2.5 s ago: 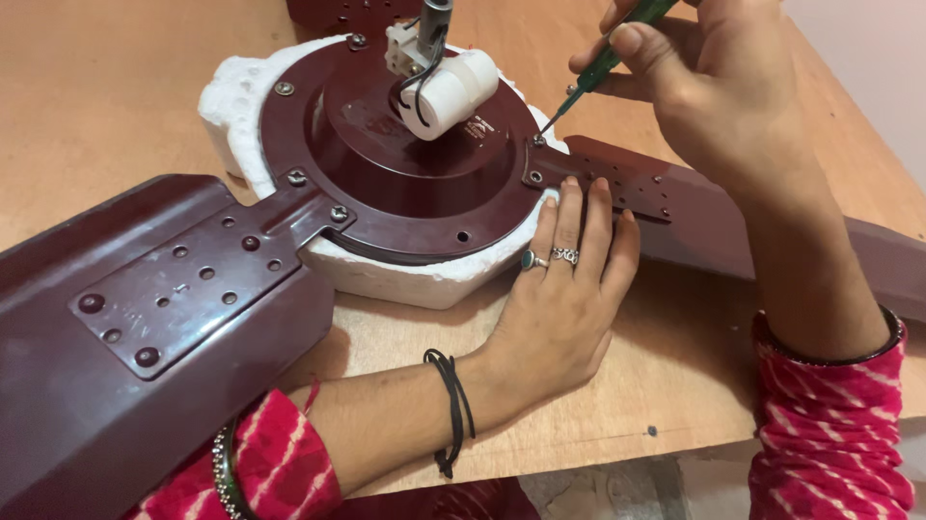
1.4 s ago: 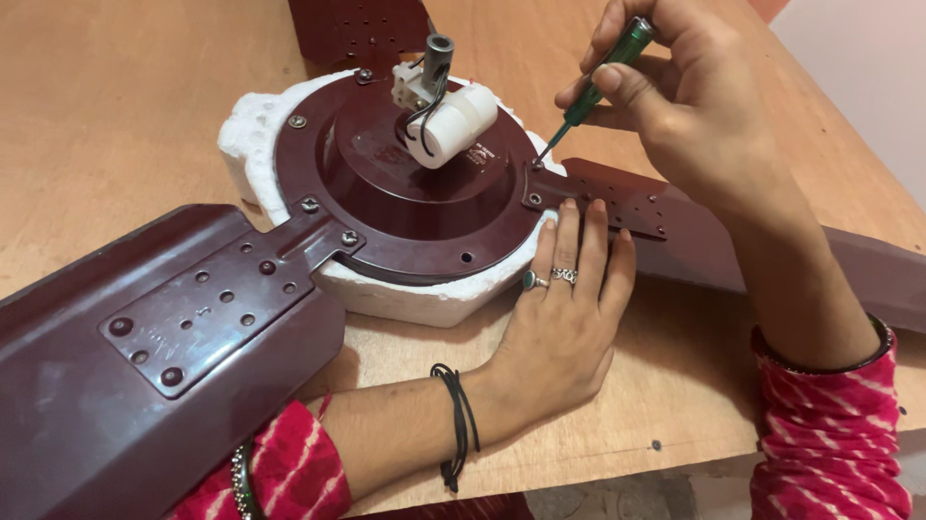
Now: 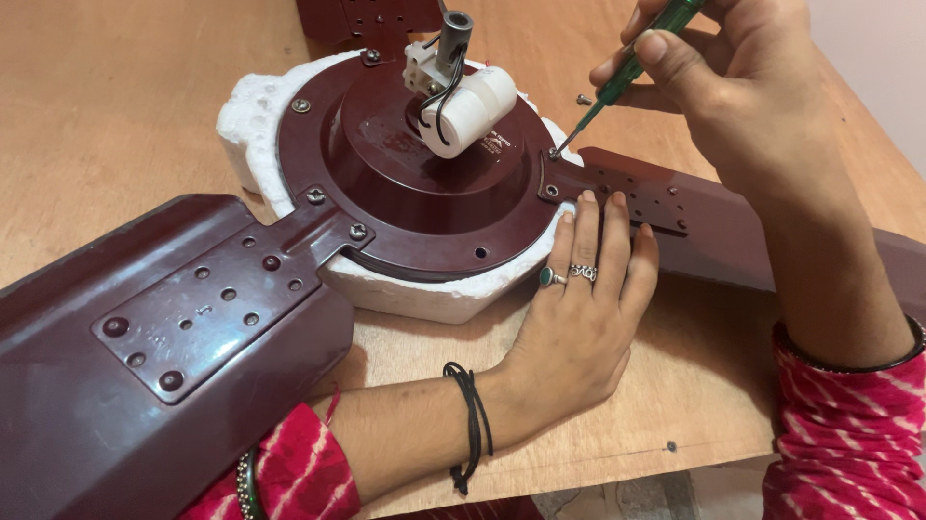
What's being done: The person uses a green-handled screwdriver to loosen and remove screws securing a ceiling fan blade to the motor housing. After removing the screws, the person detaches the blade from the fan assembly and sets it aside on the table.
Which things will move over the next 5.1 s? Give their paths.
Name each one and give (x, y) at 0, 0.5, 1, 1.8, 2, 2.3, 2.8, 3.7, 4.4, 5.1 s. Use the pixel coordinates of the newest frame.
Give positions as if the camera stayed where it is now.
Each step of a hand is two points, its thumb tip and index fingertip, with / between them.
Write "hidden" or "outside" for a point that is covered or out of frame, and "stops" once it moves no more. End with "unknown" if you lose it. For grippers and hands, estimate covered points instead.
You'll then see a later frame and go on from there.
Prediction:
green-handled screwdriver: (621, 79) (621, 80) (623, 78) (621, 81) (620, 79) (620, 80) (620, 81) (629, 71) (595, 47) (633, 80)
right hand: (647, 35)/(646, 17) (644, 38)/(644, 14) (645, 40)/(648, 17) (645, 39)/(645, 19) (641, 39)/(644, 20) (641, 40)/(645, 19) (643, 40)/(645, 22) (620, 19)/(660, 9) (607, 20)/(594, 35) (632, 64)/outside

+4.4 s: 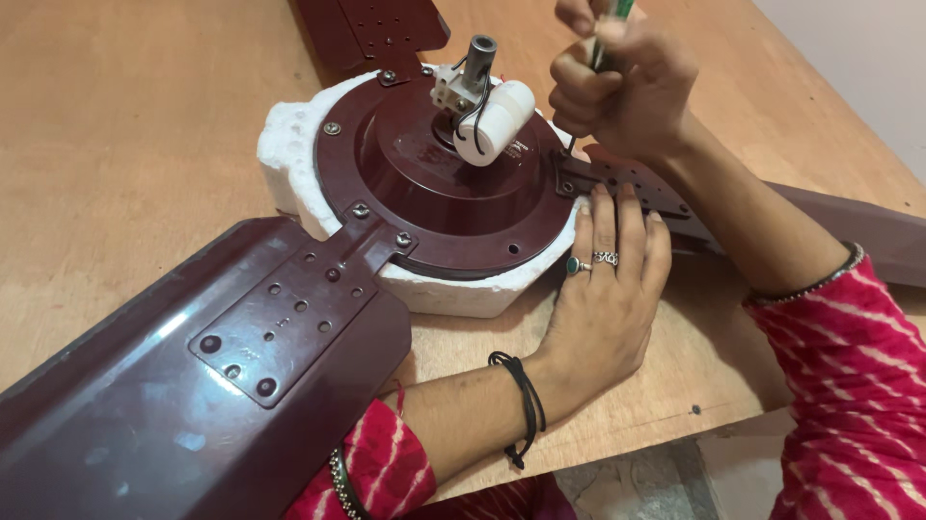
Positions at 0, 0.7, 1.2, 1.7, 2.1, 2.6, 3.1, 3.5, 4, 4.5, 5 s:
green-handled screwdriver: (600, 58) (631, 83) (626, 87) (622, 83) (613, 80) (616, 78) (617, 83) (627, 79) (618, 82) (616, 87) (617, 78)
right hand: (611, 35)/(599, 47) (630, 70)/outside (654, 80)/outside (643, 60)/outside (632, 59)/(623, 21) (668, 7)/(655, 28) (670, 18)/(643, 26) (670, 16)/(663, 18) (651, 22)/(647, 16) (651, 31)/(649, 31) (662, 18)/(654, 20)

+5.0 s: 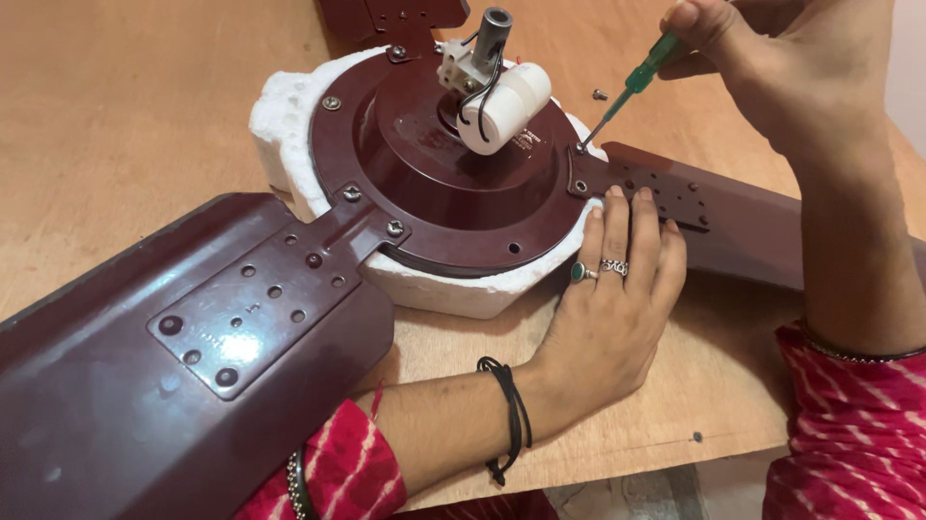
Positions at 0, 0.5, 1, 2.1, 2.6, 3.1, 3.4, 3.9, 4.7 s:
right hand: (704, 4)/(695, 6) (713, 0)/(695, 28) (699, 12)/(684, 26) (674, 12)/(666, 14) (656, 23)/(663, 10) (685, 30)/(658, 25) (688, 1)/(672, 6) (720, 2)/(697, 24) outside/(676, 11)

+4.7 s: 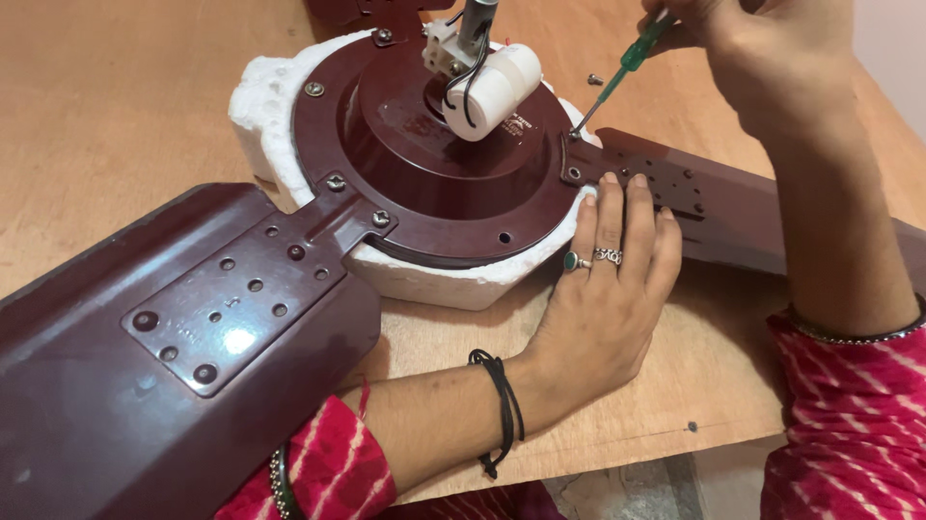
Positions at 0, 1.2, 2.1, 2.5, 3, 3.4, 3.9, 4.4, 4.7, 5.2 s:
right hand: outside outside outside/(666, 0) (675, 8)/outside (668, 10)/outside (661, 16)/(674, 4) (652, 18)/(672, 1) (644, 13)/(656, 16) (648, 17)/(669, 21) (675, 2)/(668, 14)

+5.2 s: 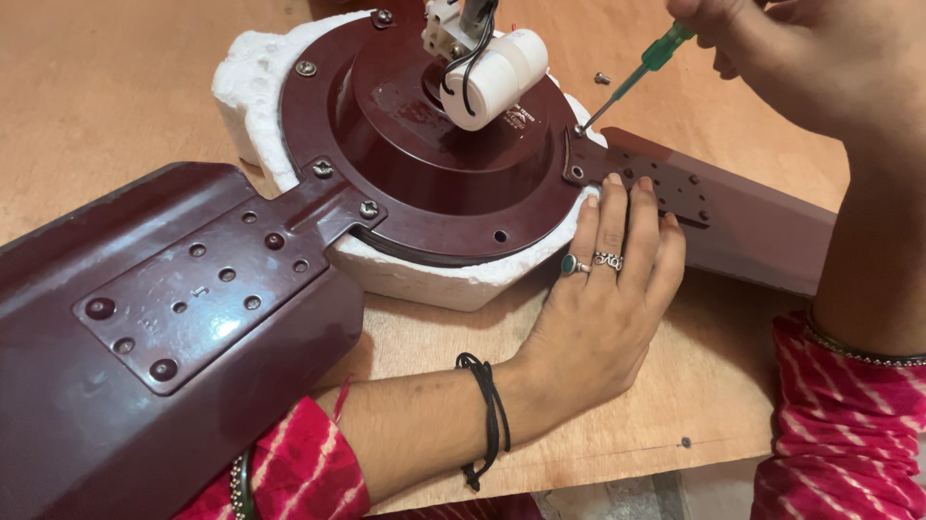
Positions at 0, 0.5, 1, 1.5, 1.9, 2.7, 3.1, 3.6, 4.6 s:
green-handled screwdriver: (661, 51) (655, 55) (657, 52) (654, 55) (653, 54) (664, 57) (665, 69) stops
right hand: outside/(689, 10) outside/(689, 13) outside/(692, 24) outside/(686, 11) (735, 4)/(706, 23) (693, 12)/(711, 25) (675, 44)/(693, 41) (677, 35)/(694, 35) (679, 42)/(679, 42)

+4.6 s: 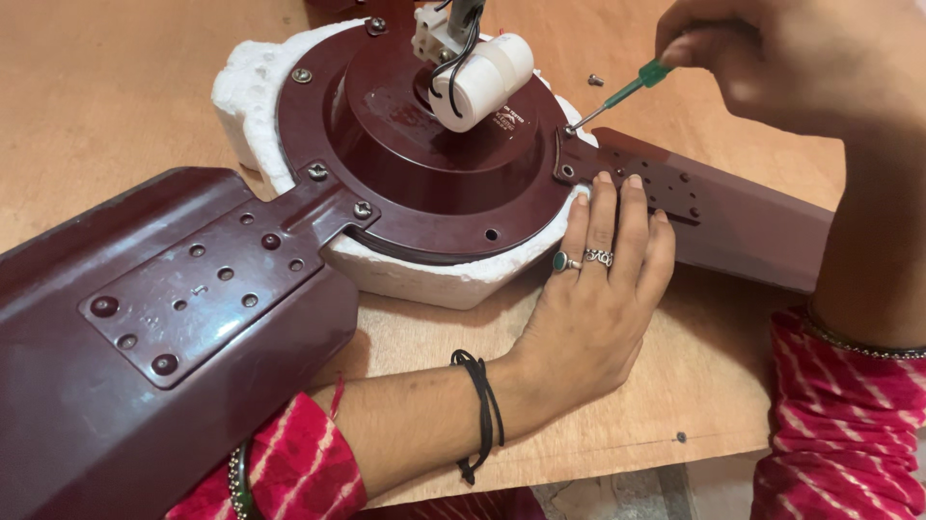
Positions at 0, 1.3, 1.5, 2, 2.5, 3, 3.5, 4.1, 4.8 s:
green-handled screwdriver: (655, 71) (650, 65) (658, 61) (653, 67) (654, 83) (634, 81) (635, 75) (662, 76) (660, 86)
right hand: (669, 44)/(669, 44) (701, 45)/(677, 41) (692, 52)/(666, 32) (678, 58)/(657, 43) (664, 69)/(673, 49) (647, 63)/(653, 58) (664, 61)/(633, 69) (667, 86)/(642, 42) (665, 81)/(673, 66)

